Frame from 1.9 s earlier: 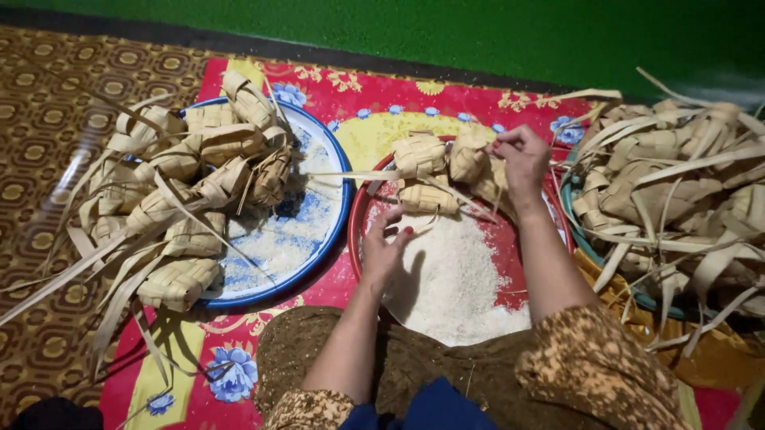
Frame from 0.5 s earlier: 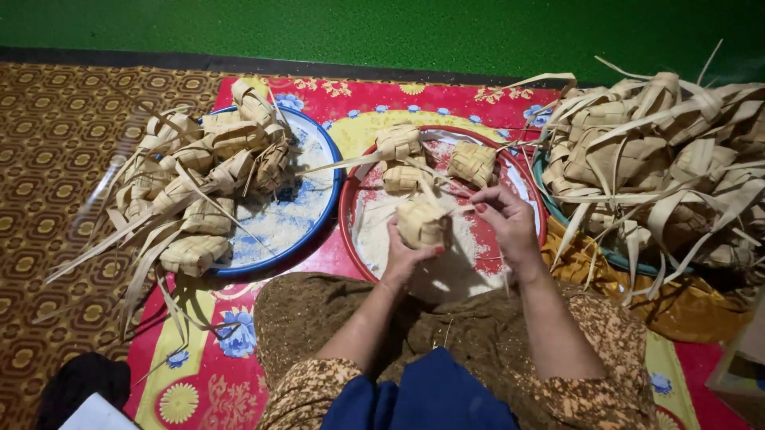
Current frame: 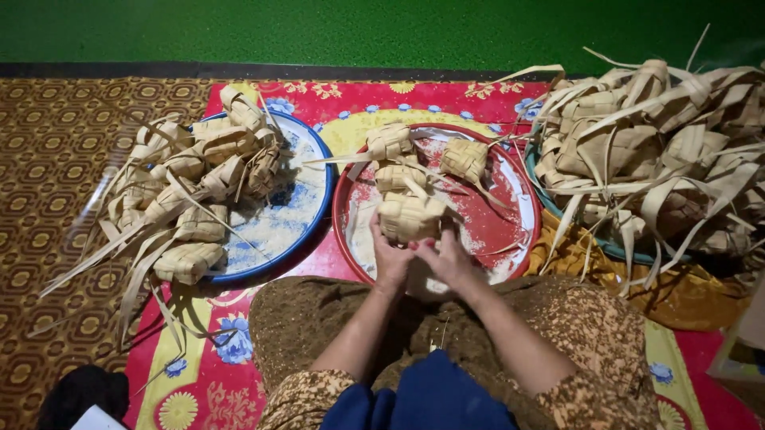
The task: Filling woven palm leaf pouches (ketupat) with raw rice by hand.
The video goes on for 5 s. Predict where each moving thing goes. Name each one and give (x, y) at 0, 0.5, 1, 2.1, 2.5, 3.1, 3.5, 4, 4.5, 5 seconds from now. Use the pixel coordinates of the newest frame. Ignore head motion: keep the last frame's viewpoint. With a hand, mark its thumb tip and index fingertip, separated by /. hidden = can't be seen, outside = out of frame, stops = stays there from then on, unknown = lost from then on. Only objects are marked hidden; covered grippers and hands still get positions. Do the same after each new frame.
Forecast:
woven palm leaf pouch: (410, 217) (438, 236) (417, 227) (401, 232) (410, 237) stops
left hand: (429, 242)/(379, 208) (423, 243)/(429, 231) (418, 234)/(403, 217) (416, 235)/(393, 213) (438, 255)/(414, 218) (436, 252)/(417, 208) (430, 249)/(418, 213) (426, 247)/(411, 218) stops
right hand: (414, 243)/(430, 214) (448, 242)/(441, 224) (415, 240)/(419, 205) (428, 244)/(417, 242) (425, 229)/(420, 216) (427, 221)/(429, 216) (424, 231)/(422, 228) (445, 221)/(437, 203) (455, 227)/(447, 229) (465, 169)/(452, 178)

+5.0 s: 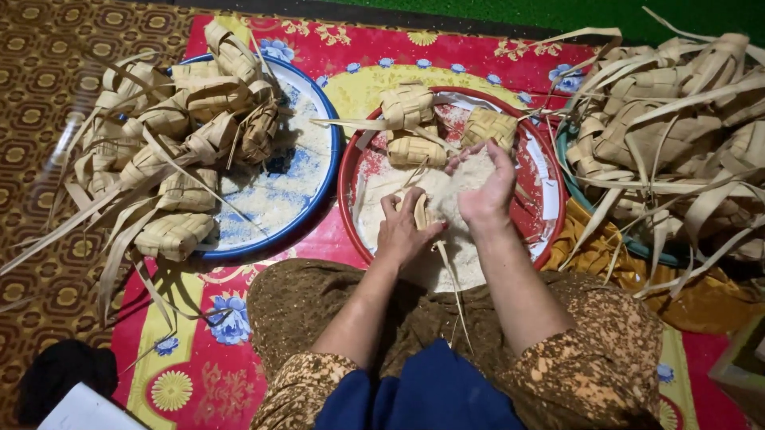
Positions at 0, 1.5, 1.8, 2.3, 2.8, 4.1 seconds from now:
left hand: (442, 228)/(422, 194) (442, 225)/(423, 194) (444, 227)/(424, 195) (444, 228)/(423, 196) (439, 225)/(420, 195) (433, 194)/(399, 172)
right hand: (495, 141)/(479, 151) (491, 152)/(476, 165) (476, 171)/(458, 177) (467, 210)/(462, 211) (485, 151)/(471, 156) (426, 228)/(434, 190)

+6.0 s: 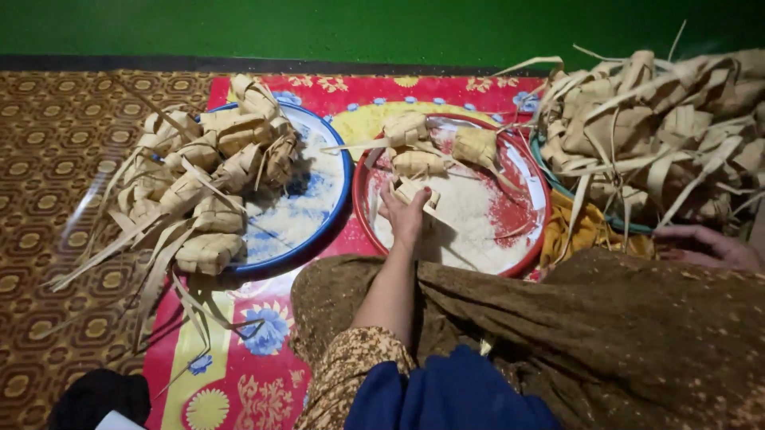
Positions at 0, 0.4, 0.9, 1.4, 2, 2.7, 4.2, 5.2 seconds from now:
woven palm leaf pouch: (415, 195) (416, 178) (403, 153) (401, 155) (435, 172) (423, 161) (419, 198) (433, 207)
left hand: (428, 192)/(386, 178) (434, 179)/(395, 160) (428, 143)/(374, 139) (425, 143)/(371, 136) (453, 167)/(410, 151) (449, 155)/(401, 152) (441, 209)/(407, 169) (449, 224)/(429, 187)

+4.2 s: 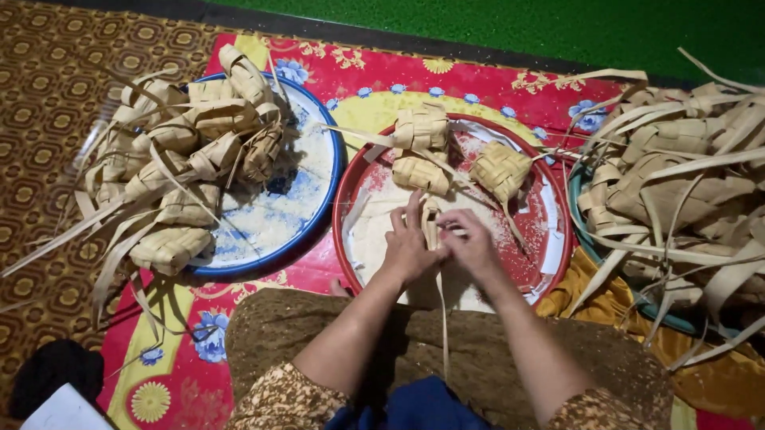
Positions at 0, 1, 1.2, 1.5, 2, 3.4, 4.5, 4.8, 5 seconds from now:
woven palm leaf pouch: (428, 226) (442, 239) stops
left hand: (449, 246)/(420, 189) (455, 264)/(443, 214) (457, 267)/(445, 218) (455, 269)/(441, 221) (456, 269)/(437, 220) (453, 268)/(438, 217) stops
right hand: (444, 232)/(440, 218) (506, 178)/(491, 176) (505, 178)/(485, 179) (452, 219)/(447, 209) (439, 226)/(433, 225) (444, 228)/(436, 230) (442, 228)/(441, 222) (444, 226)/(436, 226) (443, 226)/(435, 227)

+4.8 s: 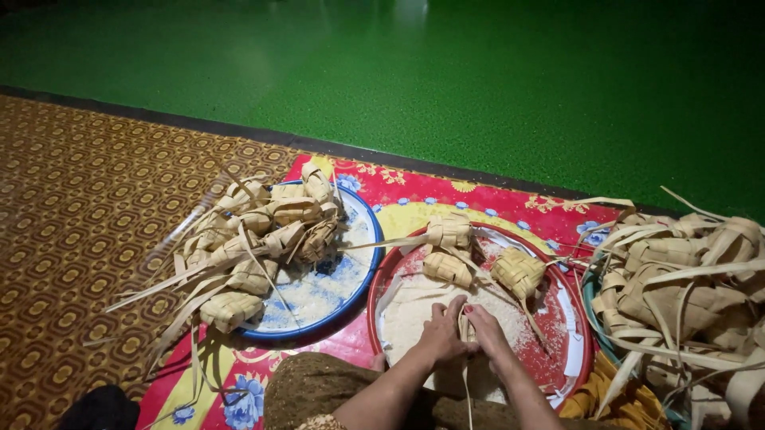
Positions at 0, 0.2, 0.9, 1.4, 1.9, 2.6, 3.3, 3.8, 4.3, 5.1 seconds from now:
right hand: (469, 308)/(462, 308) (468, 308)/(461, 309) (467, 306)/(460, 305) (466, 307)/(460, 304) (468, 305)/(459, 303) (471, 305)/(460, 311) (472, 304)/(467, 305) (471, 305)/(465, 303) (472, 303)/(465, 303) (478, 307)/(473, 297)

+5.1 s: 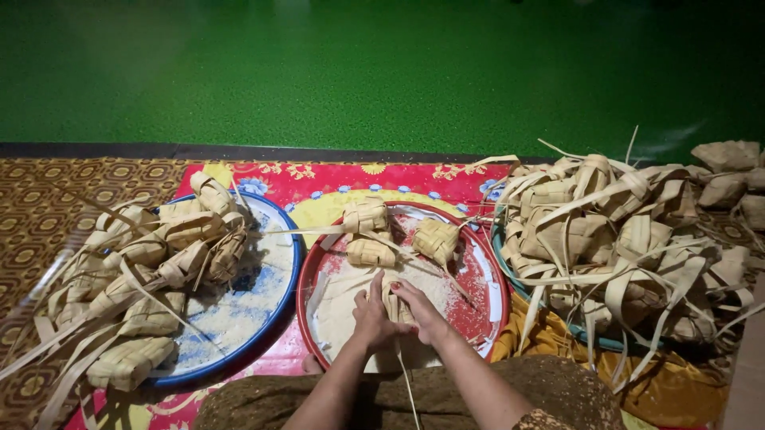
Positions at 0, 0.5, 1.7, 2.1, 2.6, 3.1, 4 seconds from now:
woven palm leaf pouch: (393, 305) (390, 294) (391, 285) (398, 293) (393, 286) (386, 278) (387, 270)
left hand: (415, 331)/(380, 273) (412, 305)/(387, 277) (408, 313)/(383, 267) (406, 322)/(391, 277) (414, 316)/(384, 266) (409, 293)/(383, 259) (396, 305)/(388, 253)
right hand: (401, 289)/(395, 280) (402, 294)/(397, 283) (406, 270)/(409, 250) (410, 278)/(402, 268) (409, 272)/(399, 261) (408, 270)/(397, 262) (410, 257)/(390, 260)

